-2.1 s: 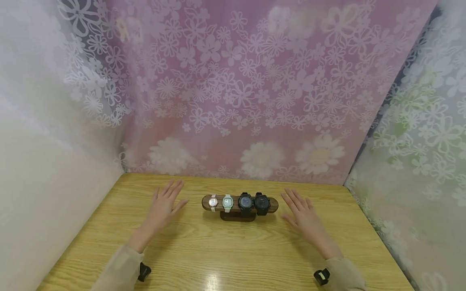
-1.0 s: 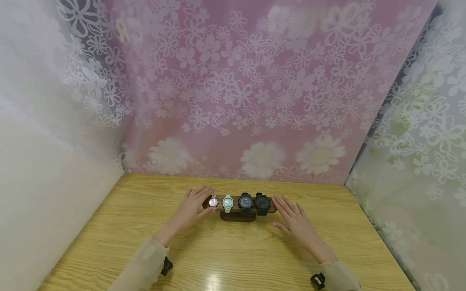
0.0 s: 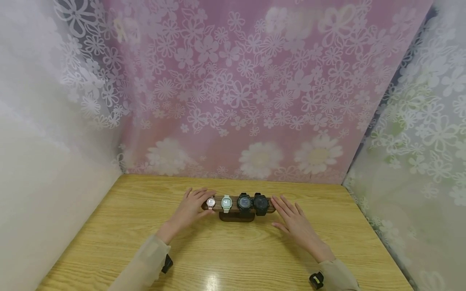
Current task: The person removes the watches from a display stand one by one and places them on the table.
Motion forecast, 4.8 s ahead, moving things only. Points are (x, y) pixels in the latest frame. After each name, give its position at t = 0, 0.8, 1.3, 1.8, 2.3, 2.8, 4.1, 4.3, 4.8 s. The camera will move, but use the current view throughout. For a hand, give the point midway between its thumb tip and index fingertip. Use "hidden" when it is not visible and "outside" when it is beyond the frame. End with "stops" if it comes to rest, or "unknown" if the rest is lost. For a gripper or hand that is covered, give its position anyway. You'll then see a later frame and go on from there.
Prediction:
pink watch with round face: (210, 203) (196, 201) (184, 200) (169, 200) (161, 206) (164, 209) (167, 212) (166, 212) (162, 214)
left hand: (220, 202) (205, 200) (194, 199) (178, 199) (169, 205) (172, 209) (175, 212) (174, 210) (175, 208)

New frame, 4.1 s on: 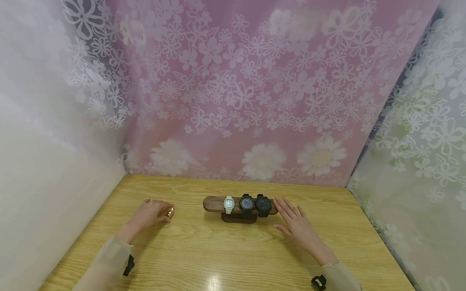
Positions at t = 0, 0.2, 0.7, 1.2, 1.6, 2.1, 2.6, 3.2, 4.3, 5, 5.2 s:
pale green watch with square face: (229, 204) (229, 204) (229, 204) (229, 204) (229, 204) (229, 204) (229, 204) (229, 205) (225, 204) (214, 205) (211, 204)
left hand: (177, 212) (177, 210) (178, 208) (178, 203) (181, 200) (199, 194) (228, 197) (238, 203) (233, 204) (223, 203) (220, 204)

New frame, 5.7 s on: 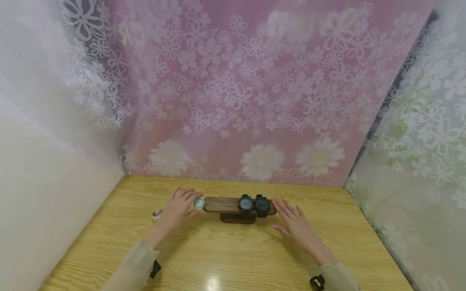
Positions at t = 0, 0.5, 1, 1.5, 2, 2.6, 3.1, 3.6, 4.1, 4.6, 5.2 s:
pale green watch with square face: (199, 203) (188, 202) (171, 200) (160, 200) (147, 201) (132, 209) (134, 214) (138, 215) (140, 214) (141, 214) (134, 213)
left hand: (208, 203) (196, 202) (180, 200) (168, 199) (157, 200) (140, 208) (141, 214) (146, 216) (148, 214) stops

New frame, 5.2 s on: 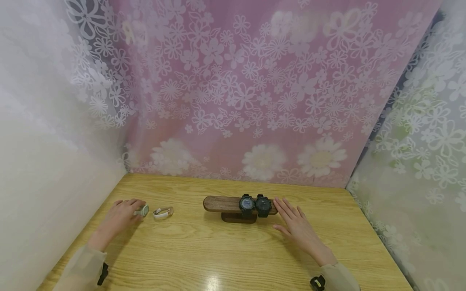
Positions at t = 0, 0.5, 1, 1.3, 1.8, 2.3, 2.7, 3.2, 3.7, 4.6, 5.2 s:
black watch with dark face: (263, 205) (263, 205) (263, 205) (263, 205) (263, 205) (263, 205) (263, 205) (263, 205) (263, 204) (270, 206) (274, 206)
left hand: (150, 209) (156, 199) (174, 195) (192, 195) (217, 201) (230, 209) stops

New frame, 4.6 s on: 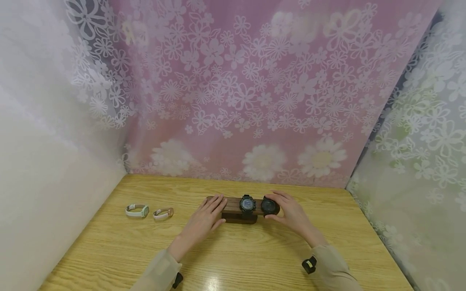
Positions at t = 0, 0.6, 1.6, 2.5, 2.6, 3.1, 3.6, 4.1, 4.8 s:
black watch with dark face: (270, 206) (275, 206) (300, 205) (313, 212) (314, 213) (310, 217) (305, 220) stops
right hand: (270, 206) (277, 206) (301, 205) (315, 212) (316, 213) (310, 216) (304, 219) (303, 218) (300, 211)

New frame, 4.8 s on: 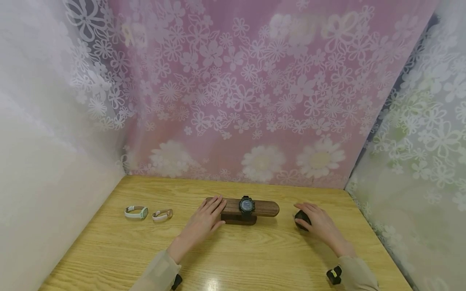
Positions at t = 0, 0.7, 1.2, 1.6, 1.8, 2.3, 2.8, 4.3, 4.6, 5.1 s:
black watch with grey digital display: (247, 206) (247, 206) (247, 206) (247, 206) (246, 206) (247, 205) (251, 206) (271, 207) (276, 208) (290, 208)
right hand: (299, 212) (286, 200) (269, 198) (254, 202) (250, 203) (248, 206) (251, 206) (271, 207) (276, 207) (290, 208)

